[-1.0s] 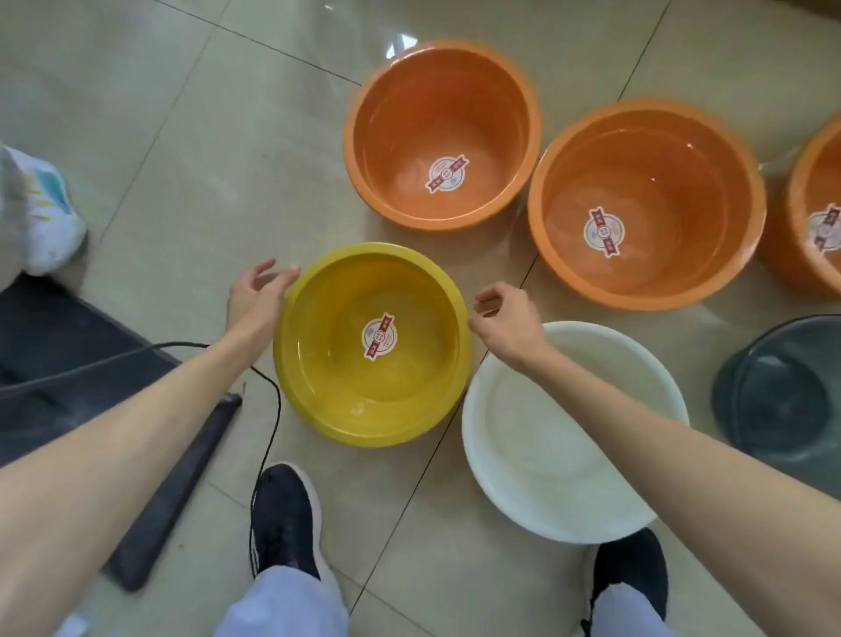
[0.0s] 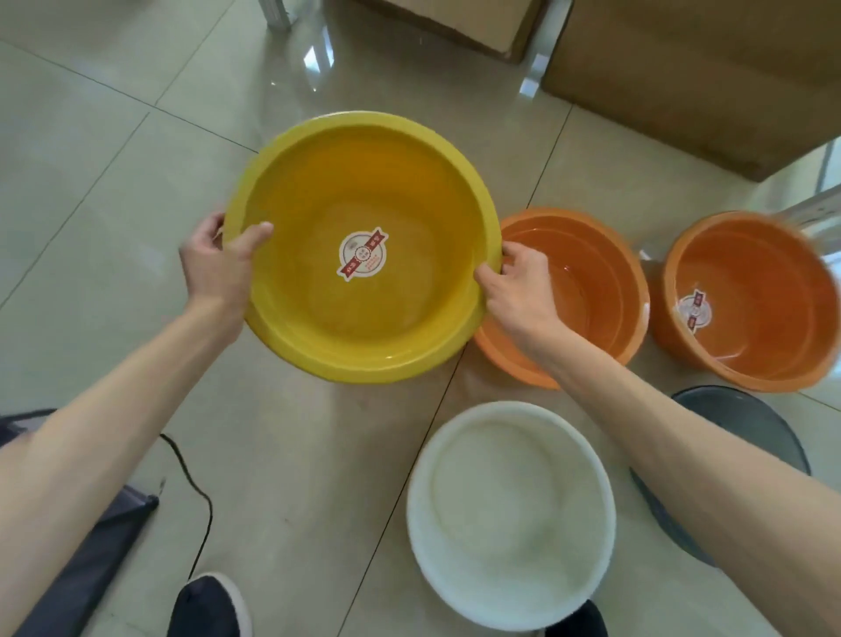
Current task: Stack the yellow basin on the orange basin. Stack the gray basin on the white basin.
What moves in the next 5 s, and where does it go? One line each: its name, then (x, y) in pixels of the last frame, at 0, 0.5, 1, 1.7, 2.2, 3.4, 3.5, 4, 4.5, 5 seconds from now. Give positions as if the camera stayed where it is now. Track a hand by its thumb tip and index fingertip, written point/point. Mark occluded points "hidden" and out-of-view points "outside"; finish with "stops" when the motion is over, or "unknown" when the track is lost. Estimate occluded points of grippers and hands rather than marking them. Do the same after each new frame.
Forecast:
yellow basin: (363, 247) (381, 252) (443, 217) (582, 324) (686, 274) (743, 319) (725, 323) (629, 357) (538, 308) hidden
white basin: (510, 515) (510, 515) (510, 515) (510, 515) (510, 515) (510, 515) (510, 515) (550, 526) (664, 385) (609, 357)
left hand: (272, 224)/(263, 214) (313, 288)/(300, 271) (344, 241)/(331, 218) (499, 327)/(495, 309) (571, 283)/(569, 269) (651, 294)/(632, 277) (636, 297)/(615, 277) (551, 311)/(539, 294) (530, 275)/(539, 318) (557, 316)/(536, 293)
right hand: (473, 270)/(470, 273) (467, 268)/(475, 267) (550, 276)/(542, 260) (660, 382)/(676, 369) (779, 348)/(790, 317) (729, 424)/(716, 404) (631, 469)/(626, 438) (649, 502)/(634, 481) (802, 426)/(787, 408) (702, 398)/(702, 393)

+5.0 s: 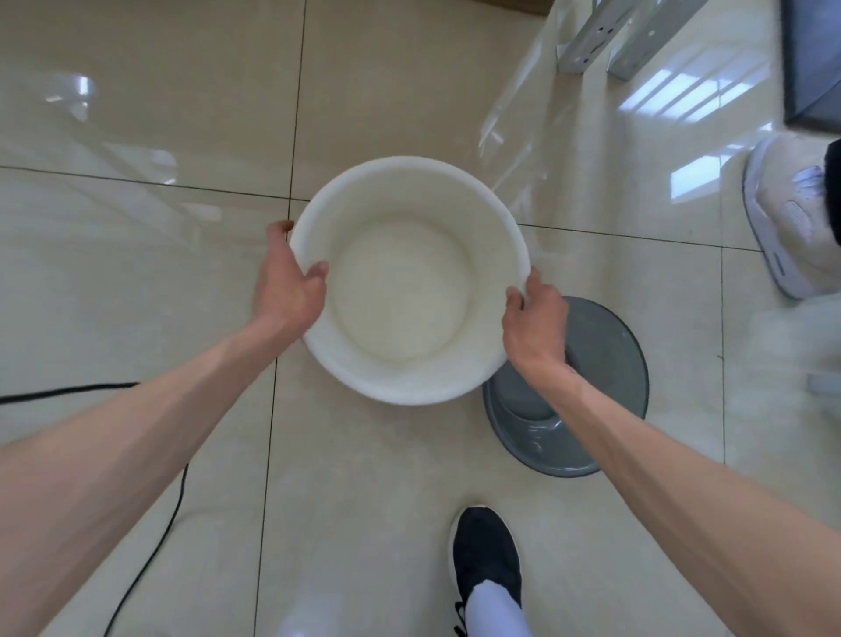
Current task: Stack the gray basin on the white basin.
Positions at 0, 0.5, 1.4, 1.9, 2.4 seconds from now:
white basin: (409, 280) (408, 279) (392, 288) (303, 319) (404, 398)
translucent gray basin: (570, 389) (572, 386) (685, 336) (451, 246) (369, 294)
left hand: (330, 254)/(303, 232) (320, 269)/(300, 241) (304, 309)/(284, 308) (224, 246)/(273, 261) (292, 299)/(256, 251)
right hand: (515, 288)/(520, 280) (602, 332)/(620, 329) (719, 410)/(713, 400) (547, 285)/(541, 281) (490, 279)/(518, 242)

